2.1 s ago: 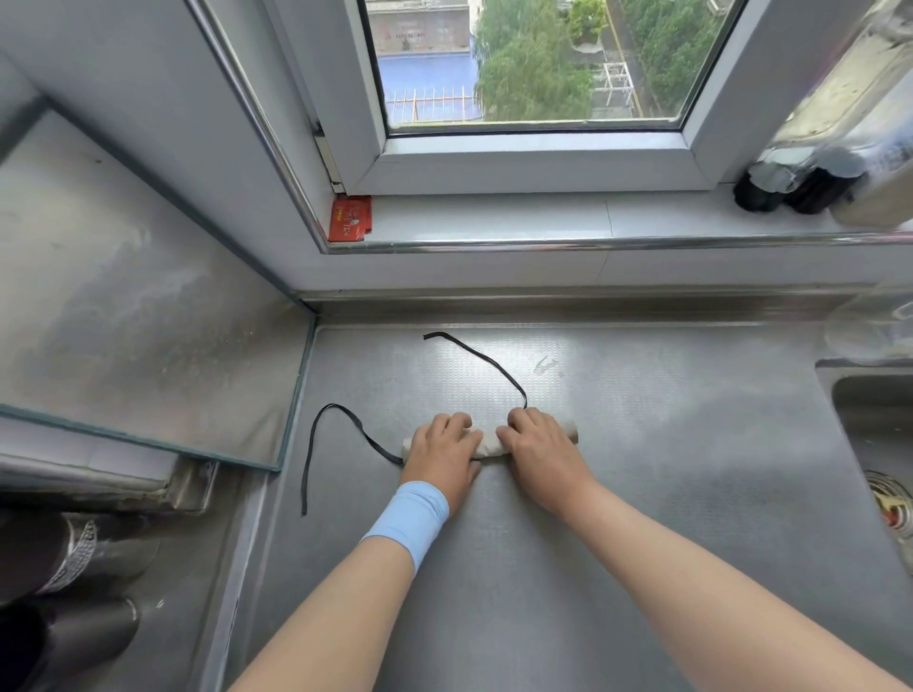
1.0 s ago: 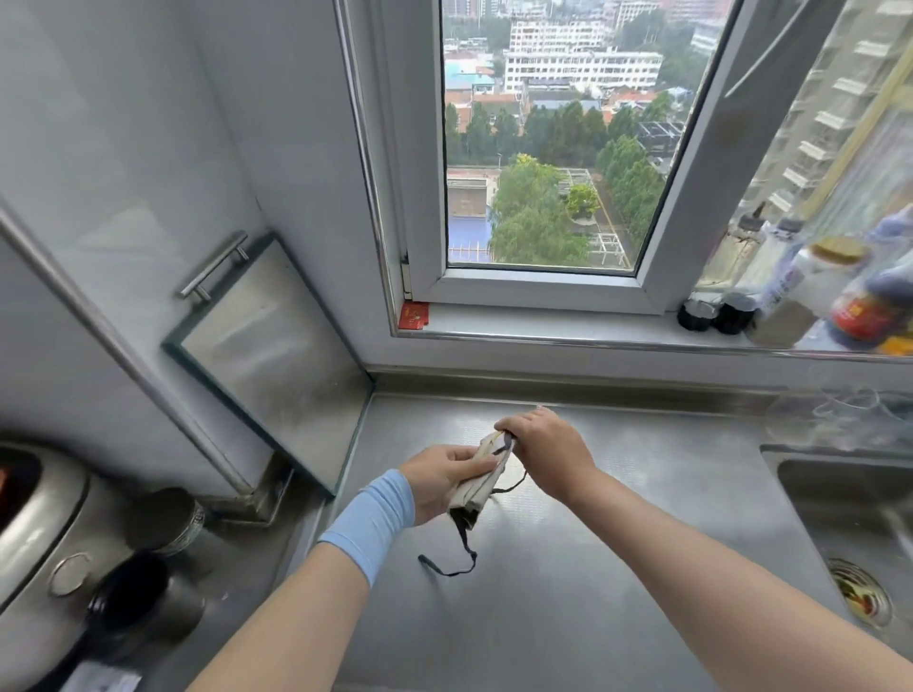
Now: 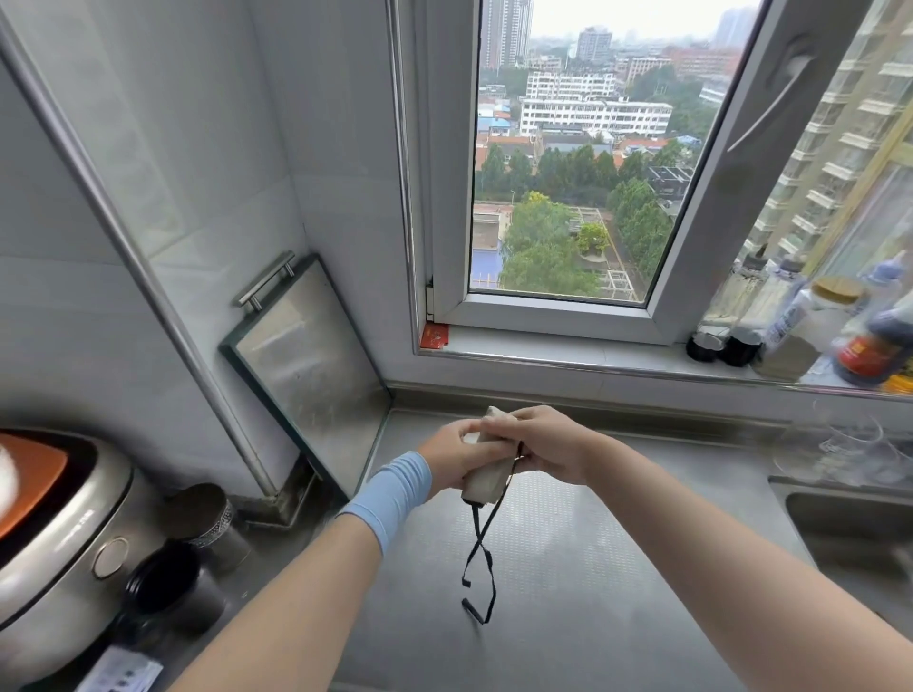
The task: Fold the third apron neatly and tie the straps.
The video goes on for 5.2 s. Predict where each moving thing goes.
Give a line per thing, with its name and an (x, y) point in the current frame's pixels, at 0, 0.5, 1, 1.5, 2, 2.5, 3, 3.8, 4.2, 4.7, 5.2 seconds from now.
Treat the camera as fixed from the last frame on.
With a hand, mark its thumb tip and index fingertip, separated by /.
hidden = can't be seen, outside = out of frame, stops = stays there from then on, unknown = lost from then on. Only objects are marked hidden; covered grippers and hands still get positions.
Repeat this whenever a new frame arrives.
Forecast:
beige apron with black straps: (489, 457) (501, 428) (499, 410) (532, 455) (499, 425) (490, 432) (499, 497) (483, 465) (514, 479) (500, 525) (530, 560)
left hand: (517, 448)/(503, 431) (528, 430)/(518, 431) (510, 420)/(491, 400) (535, 469)/(541, 454) (486, 405)/(501, 416) (481, 404)/(494, 410) (497, 465)/(495, 489) (465, 446)/(480, 451) (498, 462)/(511, 462) (500, 512)/(503, 523) (521, 524)/(522, 544)
right hand: (484, 423)/(477, 440) (498, 397)/(502, 415) (544, 440)/(527, 448) (522, 403)/(515, 417) (546, 384)/(549, 369) (504, 467)/(507, 481) (534, 471)/(541, 475) (504, 502)/(495, 513) (531, 450)/(508, 484) (508, 536)/(505, 503) (530, 536)/(543, 544)

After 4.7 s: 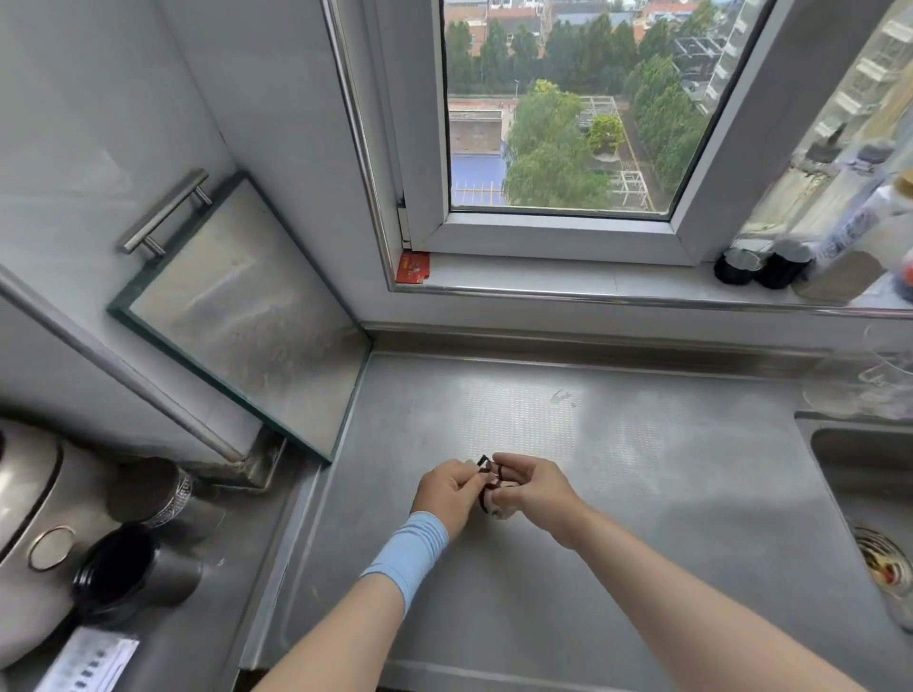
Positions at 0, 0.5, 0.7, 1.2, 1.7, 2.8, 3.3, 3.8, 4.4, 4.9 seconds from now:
beige apron with black straps: (489, 488) (524, 520) (526, 521) (522, 523) (510, 522) (506, 523) (503, 516) (503, 506) stops
left hand: (488, 475)/(492, 486) (513, 484)/(515, 504) (514, 476)/(515, 497) (517, 485)/(519, 494) (511, 499)/(512, 512) (520, 482)/(527, 486) (456, 490)/(485, 494) (448, 482)/(466, 499) (477, 505)/(475, 512) (488, 491)/(484, 504)
right hand: (497, 501)/(496, 462) (524, 494)/(539, 498) (530, 497)/(542, 493) (523, 479)/(528, 470) (522, 487)/(516, 484) (534, 506)/(527, 500) (575, 509)/(536, 514) (533, 490)/(551, 508) (537, 489)/(525, 508) (517, 491)/(519, 508)

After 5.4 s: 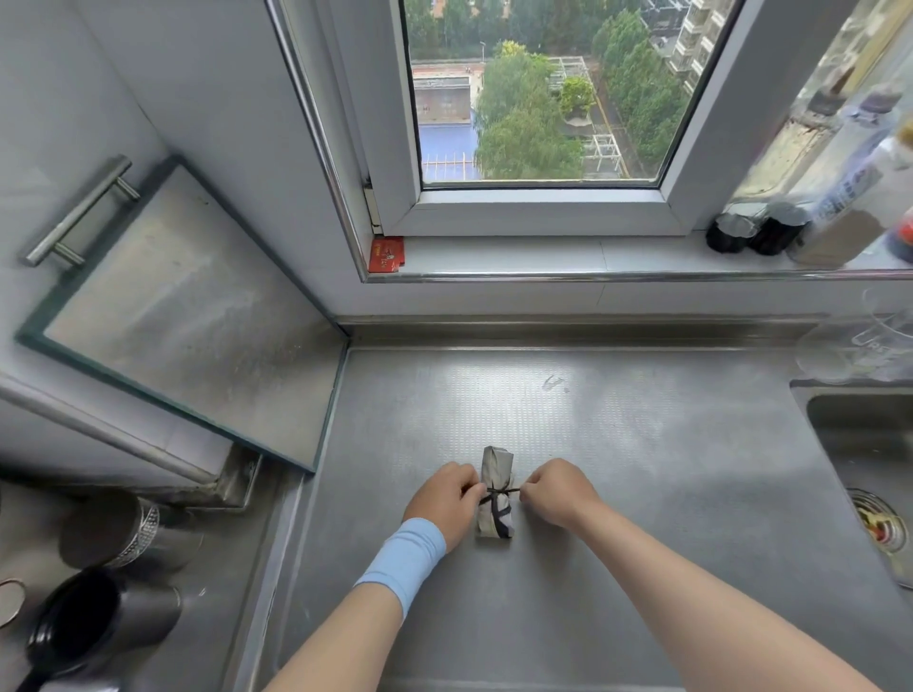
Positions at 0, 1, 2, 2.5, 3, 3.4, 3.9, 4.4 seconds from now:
beige apron with black straps: (495, 494) (503, 498) (510, 500) (518, 497) (510, 495) (502, 488) stops
left hand: (479, 483)/(472, 496) (515, 476)/(517, 484) (515, 477)/(515, 483) (512, 479)/(516, 483) (500, 465)/(504, 483) (472, 469)/(482, 482) (463, 473)/(479, 477) (470, 463)/(485, 478)
right hand: (533, 496)/(544, 507) (519, 470)/(524, 475) (517, 495)/(531, 501) (515, 492)/(525, 471) (515, 486)/(522, 490) (522, 471)/(531, 483) (524, 471)/(534, 478) (532, 475)/(535, 486)

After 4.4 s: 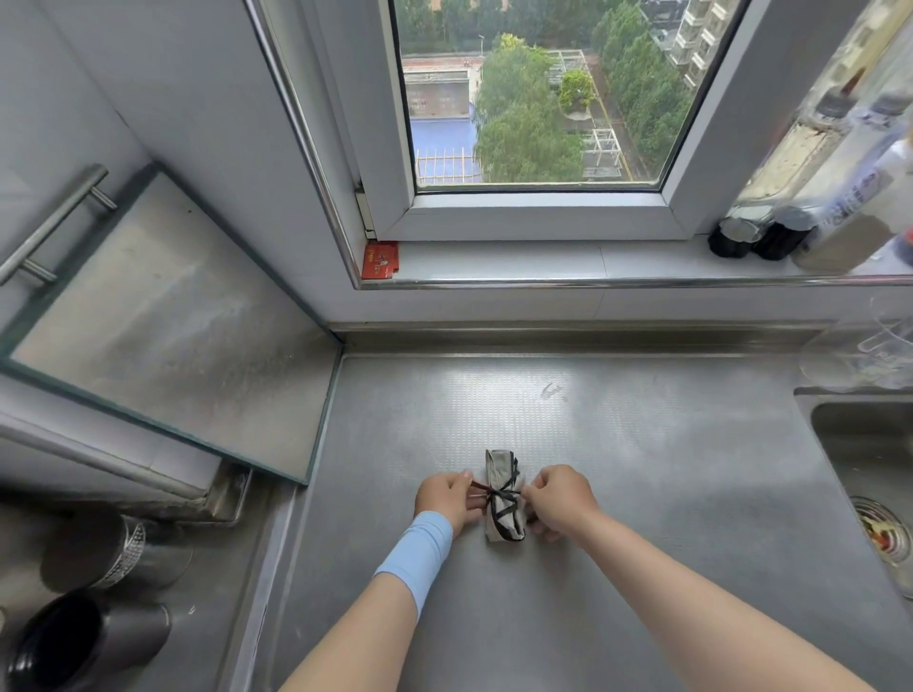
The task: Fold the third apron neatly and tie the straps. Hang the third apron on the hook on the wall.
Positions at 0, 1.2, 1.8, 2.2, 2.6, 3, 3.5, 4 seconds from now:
beige apron with black straps: (504, 497) (442, 432) outside hidden hidden hidden hidden hidden
left hand: (467, 476)/(482, 491) (435, 455)/(429, 411) outside unknown
right hand: (530, 489)/(532, 501) (457, 433)/(438, 420) outside unknown

